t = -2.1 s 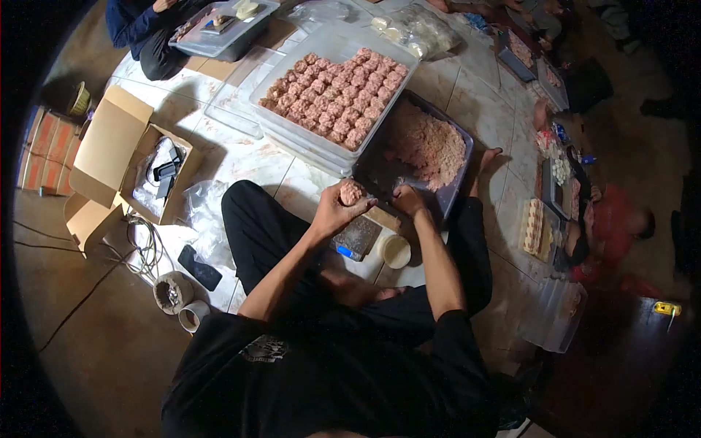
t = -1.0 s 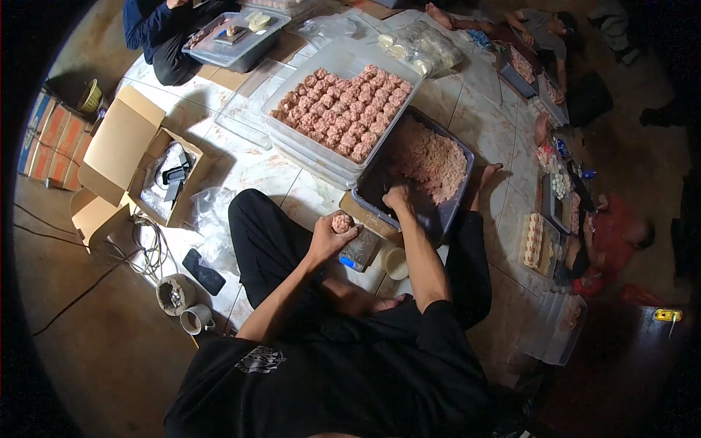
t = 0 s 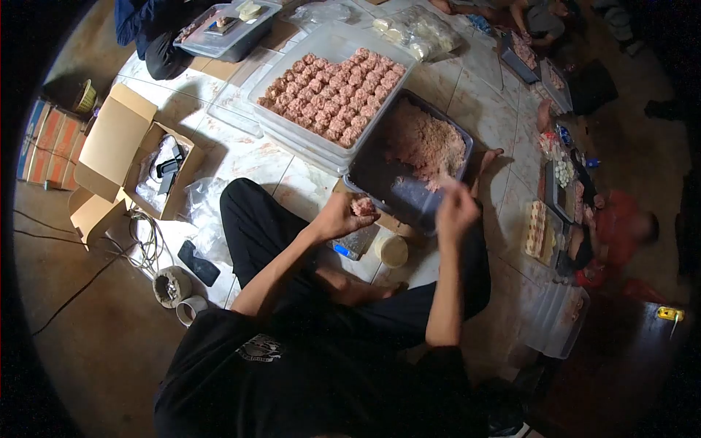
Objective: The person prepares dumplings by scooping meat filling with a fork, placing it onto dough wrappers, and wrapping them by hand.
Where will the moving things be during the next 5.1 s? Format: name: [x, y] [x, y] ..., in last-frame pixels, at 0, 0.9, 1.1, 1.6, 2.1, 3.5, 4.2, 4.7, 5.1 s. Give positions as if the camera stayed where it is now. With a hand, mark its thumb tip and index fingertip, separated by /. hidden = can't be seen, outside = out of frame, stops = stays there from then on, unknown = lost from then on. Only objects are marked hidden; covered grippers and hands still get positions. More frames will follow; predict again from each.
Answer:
metal fork with blue handle: [447, 184] [396, 225] [377, 218] [434, 179] [431, 171] [441, 179] [417, 179] [412, 195] [404, 211]
pink meat dumpling: [363, 206] [353, 195] [356, 202] [330, 203] [363, 199] hidden hidden hidden hidden
round dumpling wrapper with filling: hidden hidden hidden hidden hidden hidden [368, 219] [345, 179] [346, 184]
left hand: [373, 213]/[363, 206] [362, 212]/[358, 197] [366, 215]/[356, 204] [353, 214]/[341, 211] [371, 210]/[362, 166] [399, 258]/[408, 246] [358, 205]/[371, 208] [341, 172]/[348, 172] [347, 174]/[354, 182]
right hand: [439, 197]/[441, 201] [401, 218]/[406, 222] [404, 214]/[404, 218] [435, 183]/[439, 186] [364, 215]/[358, 165] [435, 187]/[437, 185] [419, 187]/[420, 185] [418, 201]/[415, 197] [408, 223]/[408, 225]

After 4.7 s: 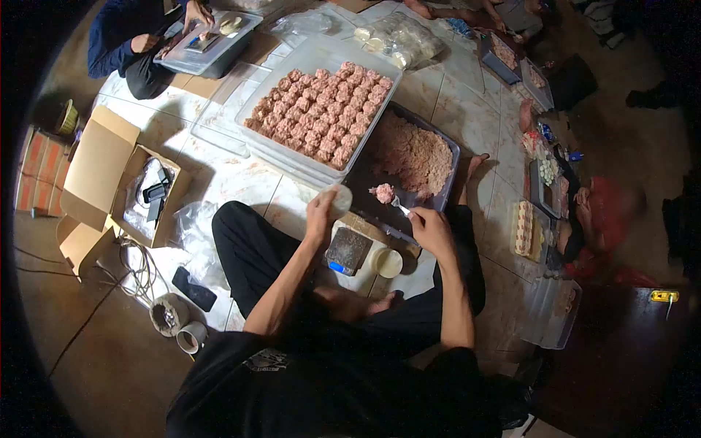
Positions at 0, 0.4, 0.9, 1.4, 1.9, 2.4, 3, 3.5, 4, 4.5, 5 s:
metal fork with blue handle: [405, 210] [400, 229] [363, 234] [402, 218] [416, 219] [381, 246] [414, 240] [388, 265] [433, 246] [397, 238] [380, 243]
round dumpling wrapper with filling: [338, 199] [340, 204] [342, 210] [335, 223] [350, 213] [354, 224] [356, 221] [357, 227] [336, 219] [348, 227] [356, 228]
left hand: [334, 193]/[341, 191] [340, 195]/[347, 202] [304, 192]/[348, 196] [315, 196]/[346, 207] [359, 227]/[354, 210] [373, 233]/[362, 215] [380, 241]/[361, 224] [388, 240]/[363, 223] [370, 232]/[351, 221] [368, 237]/[360, 228] [374, 240]/[365, 229]
right hand: [411, 216]/[408, 213] [405, 241]/[405, 242] [370, 236]/[373, 240] [381, 230]/[389, 232] [402, 228]/[401, 220] [395, 253]/[389, 248] [410, 255]/[406, 252] [395, 270]/[390, 265] [428, 258]/[428, 255] [414, 251]/[413, 248] [397, 252]/[394, 250]

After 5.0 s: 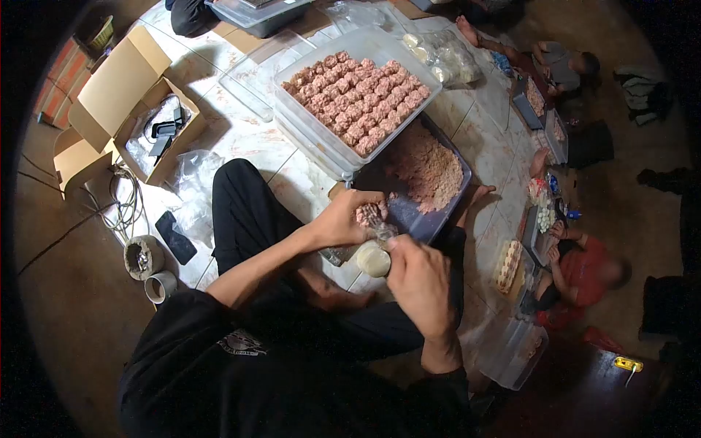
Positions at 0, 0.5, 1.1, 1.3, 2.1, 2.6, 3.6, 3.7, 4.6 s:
metal fork with blue handle: [388, 237] [375, 257] [385, 255] [407, 254] [420, 202] [426, 210] [439, 280] [436, 280] [375, 240]
round dumpling wrapper with filling: [370, 215] [346, 227] [341, 236] [346, 237] [346, 237] [346, 237] [346, 237] [346, 237] hidden
round dumpling wrapper with filling: hidden hidden hidden [398, 272] [380, 223] [385, 251] [429, 257] [426, 259] [356, 228]
left hand: [383, 231]/[378, 219] [359, 237]/[345, 233] [349, 247]/[352, 224] [360, 242]/[357, 219] [378, 221]/[383, 226] [389, 253]/[391, 252] [391, 290]/[396, 256] [396, 276]/[398, 245] [328, 184]/[357, 214]
right hand: [407, 247]/[403, 246] [378, 258]/[386, 257] [384, 265]/[385, 267] [395, 263]/[396, 262] [420, 208]/[420, 211] [427, 217]/[430, 216] [441, 284]/[434, 283] [440, 286]/[433, 286] [379, 253]/[383, 249]

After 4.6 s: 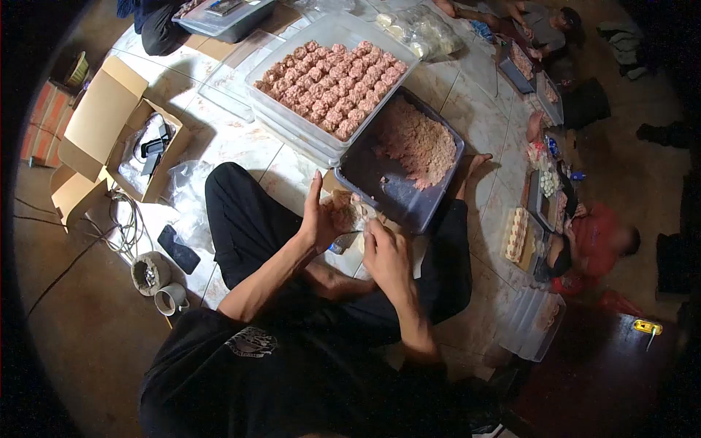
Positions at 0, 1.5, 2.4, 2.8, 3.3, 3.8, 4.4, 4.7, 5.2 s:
metal fork with blue handle: [365, 222] [424, 205] [400, 256] [395, 241] [391, 257] [431, 231] [384, 213] [425, 149] [392, 227]
round dumpling wrapper with filling: [346, 212] [346, 205] [360, 218] [359, 208] [340, 205] [357, 215] [358, 206] [342, 194] [359, 210]
left hand: [312, 173]/[345, 199] [366, 216]/[358, 203] [389, 239]/[371, 206] [389, 235]/[365, 209] [366, 226]/[347, 214] [375, 235]/[366, 218] [360, 218]/[351, 202] [366, 212]/[357, 196] [359, 223]/[359, 212]
right hand: [370, 234]/[374, 230] [410, 213]/[411, 212] [399, 250]/[397, 244] [405, 250]/[402, 247] [407, 253]/[408, 253] [430, 241]/[430, 246] [411, 214]/[413, 216] [428, 148]/[435, 147] [393, 232]/[400, 232]

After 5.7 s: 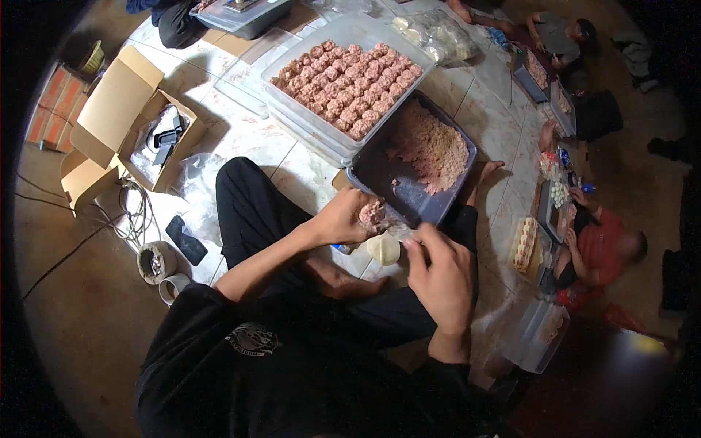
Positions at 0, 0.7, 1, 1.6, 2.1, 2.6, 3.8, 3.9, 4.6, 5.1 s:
metal fork with blue handle: [403, 232] [445, 138] [416, 185] [412, 220] [404, 186] hidden [402, 194] stops
round dumpling wrapper with filling: hidden hidden [350, 223] [350, 223] [350, 223] [387, 160] hidden hidden hidden hidden
round dumpling wrapper with filling: [372, 214] [353, 193] [355, 188] [351, 185] [314, 183] [328, 211] [341, 216] [338, 217] [348, 33] hidden
left hand: [372, 229]/[376, 215] [378, 215]/[367, 198] [369, 207]/[363, 193] [367, 202]/[356, 192] [363, 203]/[346, 196] [345, 218]/[337, 213] [303, 174]/[308, 181] [302, 175]/[307, 182] [305, 171]/[312, 176] [357, 225]/[364, 216]
right hand: [407, 240]/[415, 239] [446, 150]/[449, 152] [425, 189]/[428, 190] [426, 228]/[430, 230] [398, 196]/[400, 189] [377, 176]/[378, 169] [338, 230]/[338, 220] [339, 220]/[338, 213] [341, 17]/[342, 24] [401, 138]/[410, 141]

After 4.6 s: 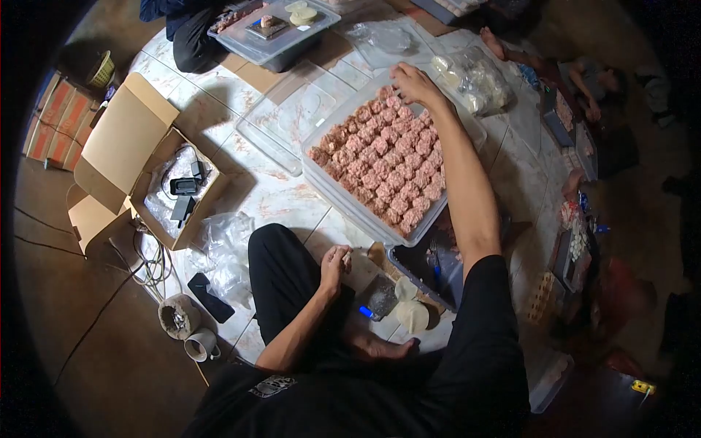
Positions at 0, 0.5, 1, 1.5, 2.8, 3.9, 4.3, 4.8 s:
metal fork with blue handle: [435, 266] [435, 266] [462, 243] [435, 252] [430, 299] [442, 268] [415, 254] [406, 309]
round dumpling wrapper with filling: hidden hidden [398, 296] [353, 283] [414, 272] [370, 282] [361, 270] [398, 286]
left hand: [343, 246]/[350, 250] [391, 297]/[398, 289] [406, 297]/[404, 289] [356, 280]/[364, 272] [394, 251]/[418, 261] [352, 258]/[376, 265] [345, 253]/[369, 255] [365, 260]/[402, 266]
right hand: [391, 68]/[390, 74] [452, 238]/[460, 239] [456, 249]/[457, 247] [447, 249]/[447, 248] [434, 307]/[432, 305] [449, 271]/[449, 272] [418, 253]/[419, 251] [413, 315]/[416, 308]

